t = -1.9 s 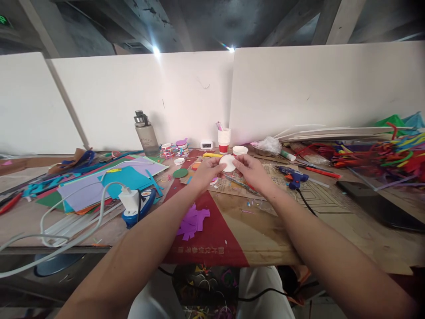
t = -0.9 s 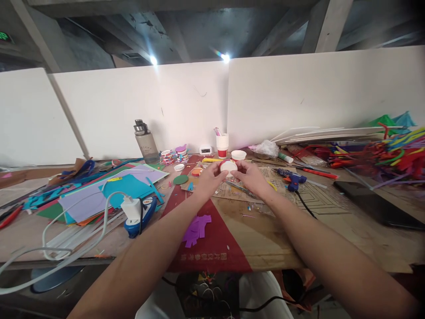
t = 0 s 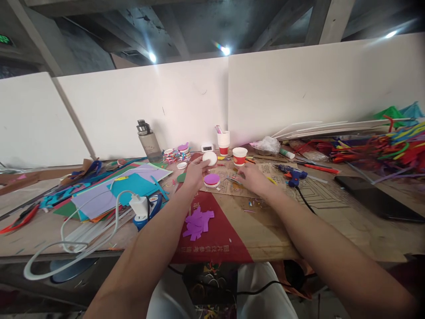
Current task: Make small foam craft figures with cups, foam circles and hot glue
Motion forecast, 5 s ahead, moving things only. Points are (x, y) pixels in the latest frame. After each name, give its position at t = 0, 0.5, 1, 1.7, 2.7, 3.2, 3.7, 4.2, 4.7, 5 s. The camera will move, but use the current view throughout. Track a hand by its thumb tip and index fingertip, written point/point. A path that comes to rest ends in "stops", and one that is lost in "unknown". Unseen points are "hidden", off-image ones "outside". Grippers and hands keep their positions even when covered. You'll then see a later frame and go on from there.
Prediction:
white cut-off paper cup base: (210, 159) (221, 161) (222, 165) (227, 169) stops
teal pen-shaped craft tool: (244, 173) (248, 160) (252, 163) (258, 158) (254, 158) (255, 158) (260, 155) stops
left hand: (212, 160)/(210, 156) (222, 163)/(219, 159) (224, 165)/(221, 164) (231, 169)/(231, 165) (233, 170)/(234, 166) stops
right hand: (237, 178)/(238, 178) (240, 168)/(239, 159) (244, 156)/(247, 147) (236, 160)/(235, 161) (234, 163)/(233, 166) (235, 163)/(233, 167) (239, 160)/(237, 165) stops

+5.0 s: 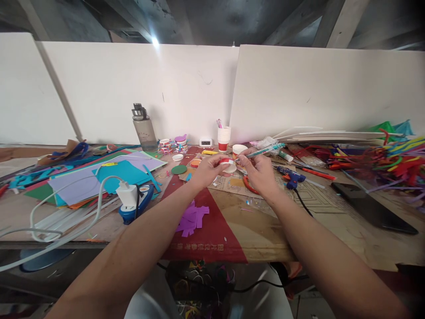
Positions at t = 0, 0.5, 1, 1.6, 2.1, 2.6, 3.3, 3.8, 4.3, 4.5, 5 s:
white cut-off paper cup base: (228, 166) (223, 161) (220, 153) (229, 163) (227, 165) (224, 161) stops
teal pen-shaped craft tool: (264, 151) (269, 154) (244, 167) (251, 168) (257, 169) (258, 168) (262, 165) (262, 164) (262, 164) (262, 163) (266, 162)
left hand: (234, 165)/(235, 162) (224, 157)/(223, 155) (219, 150)/(218, 148) (233, 168)/(232, 160) (230, 162)/(230, 158) (226, 159)/(226, 156) stops
right hand: (239, 155)/(238, 161) (246, 151)/(242, 154) (223, 165)/(228, 156) (235, 165)/(236, 155) (239, 157)/(237, 152) (236, 159)/(234, 157) (236, 157)/(236, 161) (235, 158)/(236, 162) stops

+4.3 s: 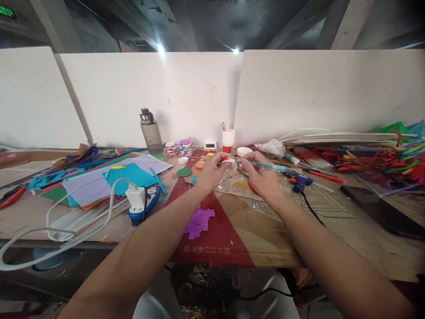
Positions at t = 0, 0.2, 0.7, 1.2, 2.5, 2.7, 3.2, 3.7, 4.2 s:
teal pen-shaped craft tool: (269, 167) (269, 166) (272, 165) (269, 166) (249, 177) (244, 194) (247, 196) stops
left hand: (230, 163)/(231, 159) (230, 163)/(231, 160) (230, 164)/(231, 159) (231, 165)/(235, 162) (227, 160)/(225, 162) (226, 161)/(225, 163) (232, 162)/(232, 166) (225, 157)/(232, 161) (215, 150)/(229, 159)
right hand: (242, 159)/(243, 163) (242, 160)/(242, 163) (244, 159)/(245, 165) (242, 160)/(243, 165) (247, 177)/(239, 173) (242, 181)/(234, 180) (230, 178)/(227, 163) (232, 170)/(232, 160) (236, 164)/(234, 160)

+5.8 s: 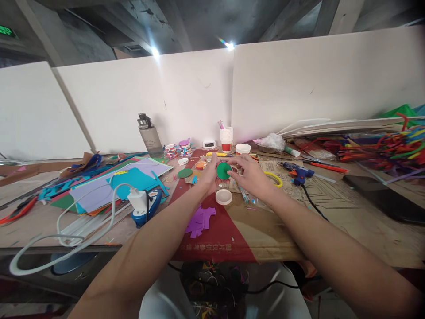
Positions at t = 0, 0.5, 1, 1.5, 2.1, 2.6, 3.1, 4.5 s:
bright green foam circle: (224, 171) (224, 172) (225, 173) (226, 174) (225, 173) (229, 173) (231, 166) (233, 162)
left hand: (216, 151)/(233, 159) (217, 150)/(234, 160) (219, 151)/(234, 161) (219, 152)/(234, 162) (218, 150)/(238, 160) (216, 149)/(242, 164) (219, 149)/(242, 162) (237, 169)/(238, 157)
right hand: (230, 171)/(226, 166) (230, 172)/(225, 166) (231, 173)/(226, 168) (231, 172)/(229, 169) (232, 171)/(230, 167) (229, 169)/(234, 171) (234, 163)/(234, 166) (239, 159)/(237, 155)

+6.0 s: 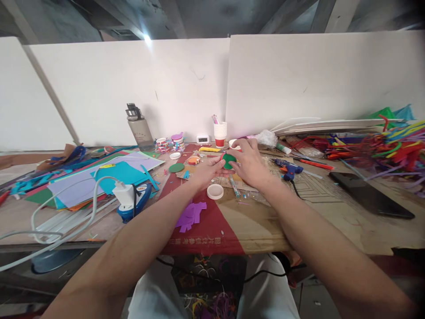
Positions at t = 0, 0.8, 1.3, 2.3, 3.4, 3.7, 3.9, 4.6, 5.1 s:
bright green foam circle: (228, 161) (226, 169) (228, 158) (238, 143) (224, 156) (222, 160) (221, 160) (229, 154) (224, 159)
cup piece topped with purple foam: hidden hidden (220, 166) (218, 159) (217, 162) (218, 165) (217, 166) (215, 169) (221, 178)
left hand: (229, 160)/(234, 159) (225, 154)/(234, 163) (217, 149)/(232, 159) (209, 147)/(229, 152) (210, 145)/(226, 150) (213, 145)/(227, 149) (216, 148)/(225, 147) (216, 158)/(218, 164) (217, 169)/(220, 173)
right hand: (233, 161)/(226, 156) (224, 165)/(231, 165) (231, 156)/(230, 148) (238, 146)/(243, 145) (227, 158)/(231, 159) (224, 161)/(228, 162) (224, 161)/(227, 161) (230, 156)/(237, 158) (226, 160)/(231, 161)

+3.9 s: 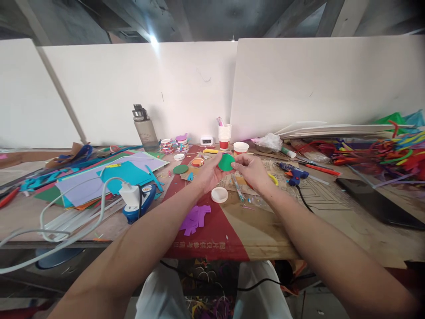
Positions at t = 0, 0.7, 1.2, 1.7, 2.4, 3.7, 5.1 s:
bright green foam circle: (226, 163) (234, 157) (229, 162) (229, 162) (223, 156) (222, 161) (227, 162)
cup piece topped with purple foam: (222, 169) (220, 171) (225, 181) stops
left hand: (222, 150)/(231, 150) (221, 161)/(222, 166) (221, 171)/(224, 176) (231, 161)/(229, 163) (224, 155)/(222, 158) (223, 160)/(221, 163) (230, 160)/(228, 162)
right hand: (229, 164)/(232, 164) (236, 159)/(242, 161) (232, 163)/(235, 164) (232, 163)/(237, 166) (228, 161)/(227, 160) (227, 161)/(225, 164) (233, 164)/(233, 168)

